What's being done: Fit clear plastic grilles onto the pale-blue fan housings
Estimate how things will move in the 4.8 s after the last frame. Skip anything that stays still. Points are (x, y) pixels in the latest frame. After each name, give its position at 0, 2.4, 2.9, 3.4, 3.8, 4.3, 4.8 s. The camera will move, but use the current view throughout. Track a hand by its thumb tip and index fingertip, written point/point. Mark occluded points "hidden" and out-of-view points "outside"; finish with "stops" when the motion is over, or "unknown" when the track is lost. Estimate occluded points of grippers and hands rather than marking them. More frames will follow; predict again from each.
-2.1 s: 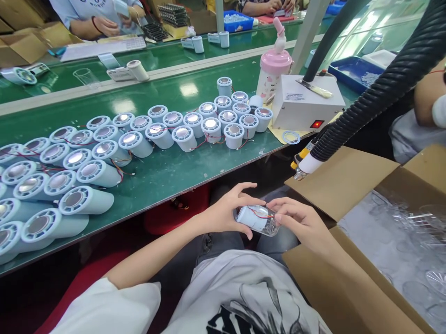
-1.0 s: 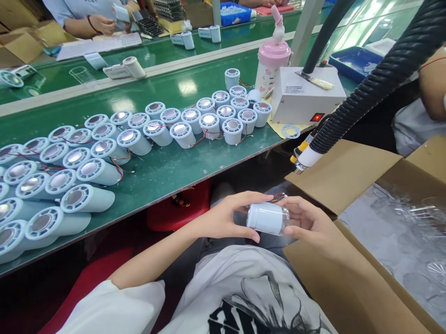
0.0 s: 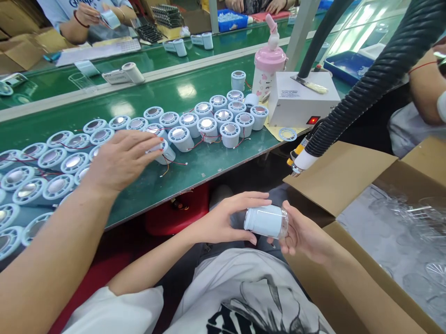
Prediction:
pale-blue fan housing: (263, 222) (203, 76) stops
clear plastic grille: (282, 225) (204, 81) stops
pale-blue fan housing: (162, 151) (139, 143) (196, 179) (254, 216) (261, 206) (271, 210) (271, 213)
clear plastic grille: hidden hidden hidden (275, 198) (281, 214) (283, 211) (287, 217)
left hand: (259, 249)/(274, 205) (166, 159)/(165, 143) unknown

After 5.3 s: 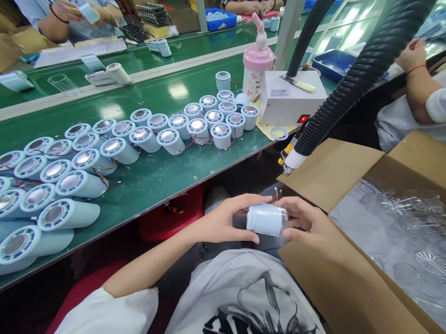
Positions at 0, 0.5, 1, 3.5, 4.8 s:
pale-blue fan housing: (265, 220) (265, 221) (266, 222) (218, 77) (218, 77)
clear plastic grille: (282, 221) (282, 224) (284, 225) (218, 84) (218, 84)
pale-blue fan housing: hidden hidden hidden (198, 208) (253, 212)
clear plastic grille: hidden hidden hidden (277, 226) (269, 215)
left hand: (262, 247)/(274, 200) (260, 246)/(274, 203) (258, 249)/(275, 207) (196, 184)/(209, 197) (255, 228)/(256, 193)
right hand: (280, 229)/(273, 207) (280, 210)/(273, 213) (277, 200)/(273, 237) (279, 233)/(266, 213) (269, 226)/(263, 210)

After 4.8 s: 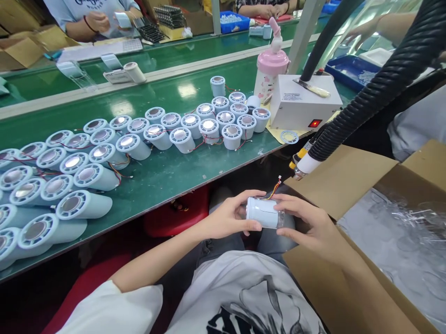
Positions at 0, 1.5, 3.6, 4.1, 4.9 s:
pale-blue fan housing: (262, 213) (267, 223) (182, 78) stops
clear plastic grille: (278, 217) (286, 226) (185, 88) stops
pale-blue fan housing: hidden (165, 153) (103, 142) (178, 188) (254, 213)
left hand: (265, 229)/(266, 194) (262, 249)/(277, 208) (171, 136)/(149, 145) (184, 178)/(200, 181) (261, 239)/(266, 202)
right hand: (278, 229)/(273, 211) (279, 202)/(271, 228) unknown

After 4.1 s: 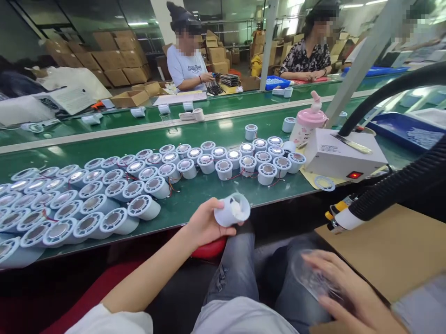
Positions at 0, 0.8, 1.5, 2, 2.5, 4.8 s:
pale-blue fan housing: (232, 210) (288, 253) (295, 255) (298, 261) (297, 264) hidden
clear plastic grille: hidden (305, 263) (314, 265) (316, 271) (317, 275) hidden
left hand: (230, 201)/(238, 206) (294, 285)/(301, 244) (295, 284)/(307, 236) (292, 292)/(311, 244) (292, 294)/(311, 247) unknown

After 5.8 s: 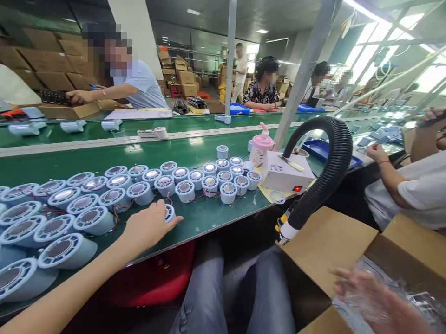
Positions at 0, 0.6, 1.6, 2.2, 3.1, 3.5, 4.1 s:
pale-blue fan housing: (167, 213) (244, 285) (257, 288) (261, 298) stops
clear plastic grille: (355, 299) (268, 282) (277, 296) (282, 303) (281, 308) stops
left hand: (177, 216)/(163, 211) (253, 284)/(256, 281) (258, 310)/(264, 263) outside/(270, 273) outside/(269, 278) outside/(267, 281) (250, 331)/(266, 269)
right hand: (370, 283)/(340, 283) (264, 299)/(256, 287) (275, 315)/(268, 289) (277, 319)/(273, 283) (278, 279)/(271, 301) (277, 274)/(263, 325) (273, 328)/(266, 281)

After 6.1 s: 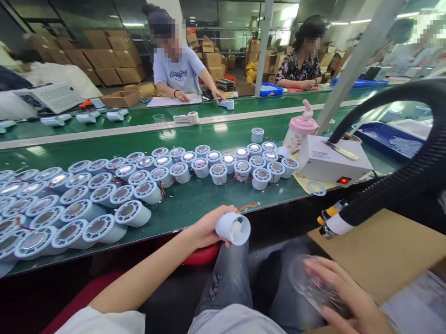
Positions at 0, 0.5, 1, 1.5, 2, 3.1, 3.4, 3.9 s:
pale-blue fan housing: (233, 227) (277, 249) (290, 257) (289, 264) (291, 266) (295, 271) (294, 265) (296, 270)
clear plastic grille: (312, 281) (292, 259) (304, 265) (305, 272) (309, 275) (314, 281) (311, 274) (313, 282)
left hand: (233, 208)/(239, 222) (286, 264)/(284, 243) (289, 285)/(295, 242) (287, 295)/(300, 244) (286, 300)/(301, 247) (289, 300)/(304, 258) (291, 287)/(295, 245) (281, 300)/(301, 248)
right hand: (315, 294)/(300, 263) (289, 270)/(293, 275) (307, 268)/(306, 264) (301, 288)/(299, 260) (306, 278)/(301, 255) (304, 250)/(291, 287) (303, 298)/(310, 256) (305, 297)/(303, 259)

